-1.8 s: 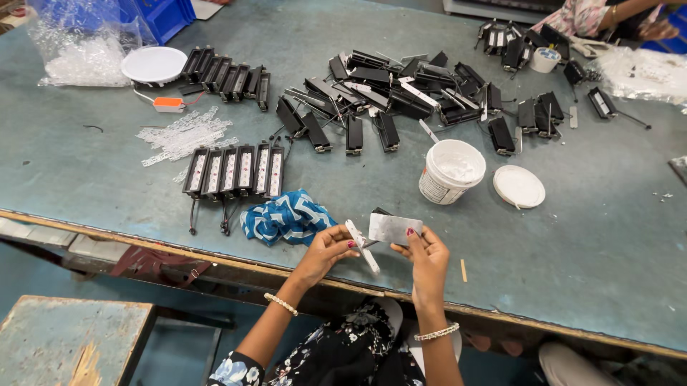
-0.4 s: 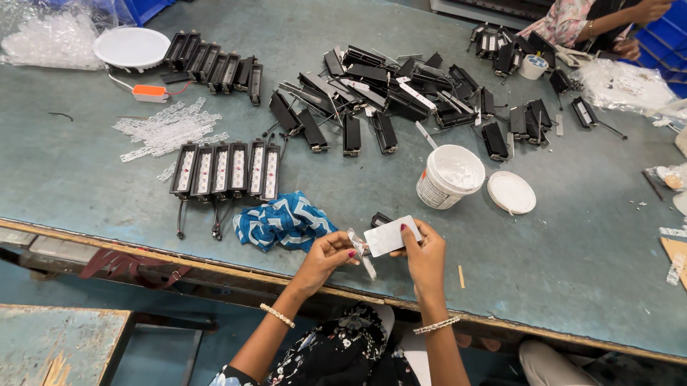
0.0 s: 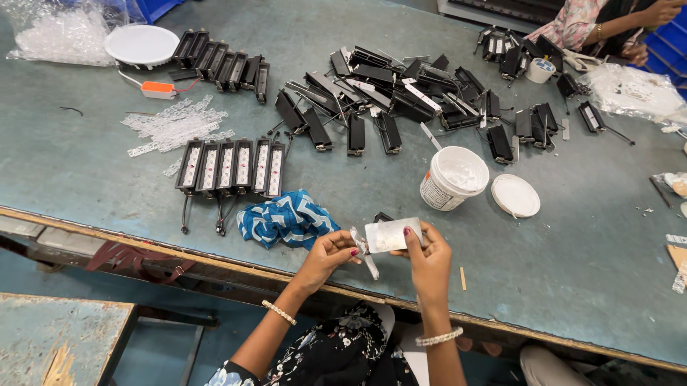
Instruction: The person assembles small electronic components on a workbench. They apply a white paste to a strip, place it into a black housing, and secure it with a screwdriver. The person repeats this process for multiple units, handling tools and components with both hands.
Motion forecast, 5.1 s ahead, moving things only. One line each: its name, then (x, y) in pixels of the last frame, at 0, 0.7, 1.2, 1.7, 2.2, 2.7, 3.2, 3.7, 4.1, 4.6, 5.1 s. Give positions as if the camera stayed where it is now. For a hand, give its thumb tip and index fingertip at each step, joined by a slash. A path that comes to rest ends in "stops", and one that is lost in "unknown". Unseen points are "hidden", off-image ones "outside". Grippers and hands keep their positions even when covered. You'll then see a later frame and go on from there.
white LED strip with black wire: (364, 253) (359, 251) (359, 251) (372, 256) (386, 267) (390, 277) (389, 280) (389, 278) (381, 273) (390, 272) (396, 272)
flat metal scraper: (393, 235) (387, 247) (455, 260) (426, 283) (425, 281) (429, 273) (428, 262) (426, 261) (424, 258) (461, 278) (408, 279)
left hand: (354, 249)/(362, 239) (350, 247)/(358, 238) (348, 249)/(357, 238) (361, 253)/(367, 245) (378, 267)/(380, 257) (379, 277)/(374, 261) (379, 284)/(374, 269) (375, 282)/(372, 267) (362, 268)/(362, 257) (377, 276)/(377, 263) (384, 279)/(387, 262)
right hand: (409, 229)/(404, 221) (394, 259)/(393, 242) (465, 276)/(465, 264) (434, 300)/(427, 286) (434, 296)/(432, 287) (438, 287)/(433, 277) (441, 273)/(437, 268) (437, 274)/(435, 267) (438, 271)/(437, 261) (479, 290)/(477, 281) (425, 298)/(420, 277)

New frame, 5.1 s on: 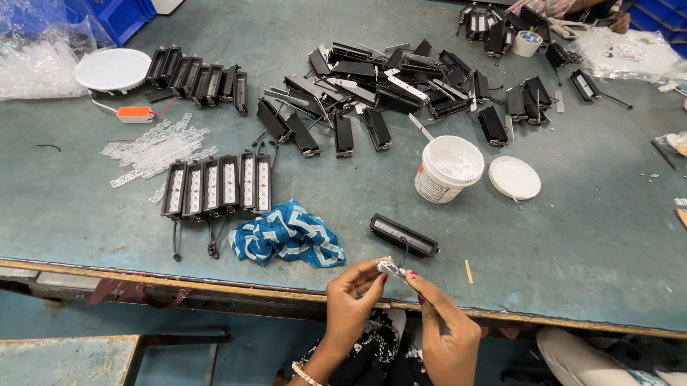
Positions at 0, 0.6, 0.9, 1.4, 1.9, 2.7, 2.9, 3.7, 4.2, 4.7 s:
flat metal scraper: (404, 278) (405, 283) (408, 279) (412, 285) (407, 288) (408, 283) (406, 289) (410, 286) (419, 286) (424, 282)
right hand: (423, 296)/(415, 275) (423, 304)/(418, 284) (425, 301)/(421, 279) (428, 307)/(423, 287) (421, 308)/(417, 289) (424, 304)/(420, 282) (421, 313)/(417, 288) (424, 308)/(419, 288) (436, 306)/(432, 288) (440, 304)/(438, 285)

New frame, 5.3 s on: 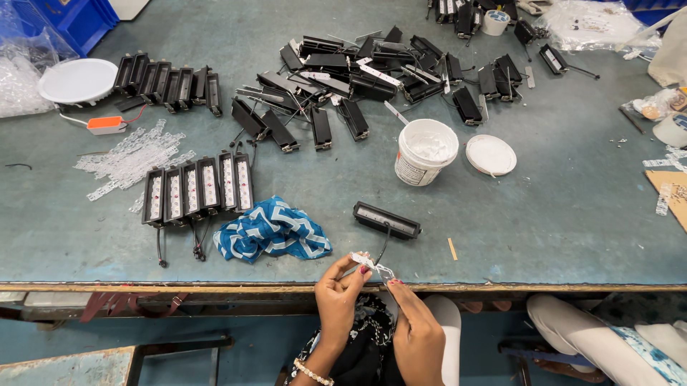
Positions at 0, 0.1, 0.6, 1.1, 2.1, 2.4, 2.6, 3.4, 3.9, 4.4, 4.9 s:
white LED strip with black wire: (371, 264) (372, 264) (376, 262) (376, 260) (375, 262) (383, 265) (381, 263) (385, 266) (386, 265) (382, 262) (368, 262)
flat metal scraper: (389, 280) (390, 281) (401, 281) (409, 276) (419, 279) (410, 271) (401, 274) (401, 279) (402, 278) (409, 269) (410, 261)
left hand: (362, 271)/(360, 255) (363, 271)/(360, 254) (364, 266)/(362, 251) (360, 263)/(362, 251) (354, 257)/(363, 249) (368, 265)/(370, 253) (371, 269)/(370, 253) (376, 269)/(376, 256) (378, 269)/(376, 254) (370, 264)/(370, 248) (351, 261)/(357, 249)
right hand: (401, 304)/(395, 282) (405, 309)/(397, 285) (417, 307)/(408, 283) (427, 300)/(418, 278) (444, 297)/(434, 281) (419, 283)/(417, 267) (404, 287)/(402, 269) (410, 288)/(405, 275) (414, 287)/(409, 273) (420, 280)/(416, 266) (426, 270)/(419, 262)

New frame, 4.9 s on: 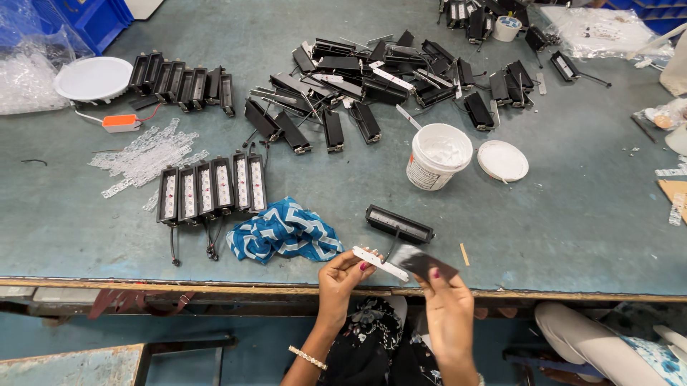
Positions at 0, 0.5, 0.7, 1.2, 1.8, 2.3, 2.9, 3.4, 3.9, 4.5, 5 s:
flat metal scraper: (422, 264) (424, 272) (417, 277) (413, 277) (415, 276) (430, 254) (411, 252) (409, 255) (416, 251) (515, 160) (476, 129)
left hand: (363, 263)/(368, 251) (364, 261)/(369, 251) (363, 260)/(371, 252) (362, 261)/(370, 251) (363, 260)/(371, 248) (364, 265)/(370, 249) (370, 271)/(374, 252) (373, 274)/(377, 256) (369, 269)/(374, 252) (356, 266)/(363, 251) (355, 265)/(364, 250)
right hand: (437, 273)/(431, 265) (434, 278)/(422, 260) (430, 281)/(416, 263) (426, 282)/(419, 273) (428, 280)/(418, 265) (445, 258)/(438, 251) (421, 249)/(413, 248) (418, 249)/(409, 249) (426, 250)/(421, 244) (519, 158)/(534, 151) (478, 126)/(484, 112)

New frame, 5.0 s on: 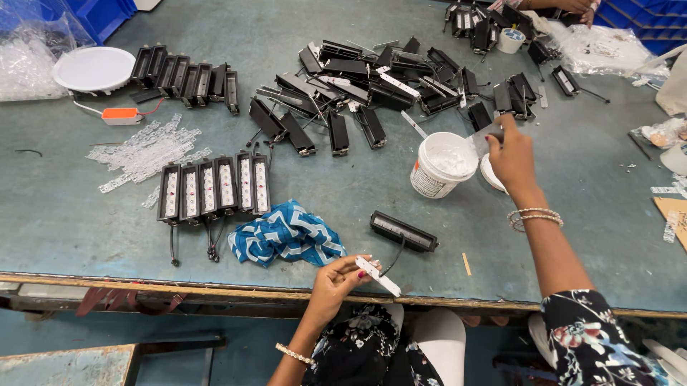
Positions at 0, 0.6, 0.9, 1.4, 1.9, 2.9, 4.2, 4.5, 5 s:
flat metal scraper: (486, 139) (486, 149) (491, 167) (426, 260) (397, 290) (384, 289) (371, 277) (369, 277) (404, 290)
right hand: (488, 136)/(496, 123) (486, 147)/(490, 134) (497, 168)/(506, 157) (442, 272)/(437, 256) (402, 308)/(395, 286) (411, 305)/(394, 292) (396, 292)/(379, 278) (398, 295)/(380, 279) (430, 310)/(415, 292)

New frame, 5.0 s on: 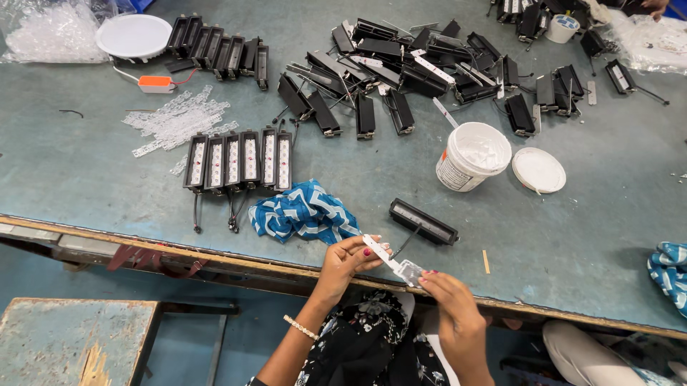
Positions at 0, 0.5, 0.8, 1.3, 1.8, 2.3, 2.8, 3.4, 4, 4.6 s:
flat metal scraper: (414, 276) (408, 278) (410, 275) (408, 273) (410, 277) (419, 279) (412, 290) (418, 273) (418, 292) (398, 291)
right hand: (439, 298)/(426, 278) (431, 296)/(419, 284) (431, 290)/(421, 280) (428, 287)/(414, 276) (434, 290)/(418, 280) (443, 293)/(432, 282) (433, 309)/(423, 295) (442, 295)/(434, 277) (409, 292)/(407, 271) (394, 314)/(392, 284)

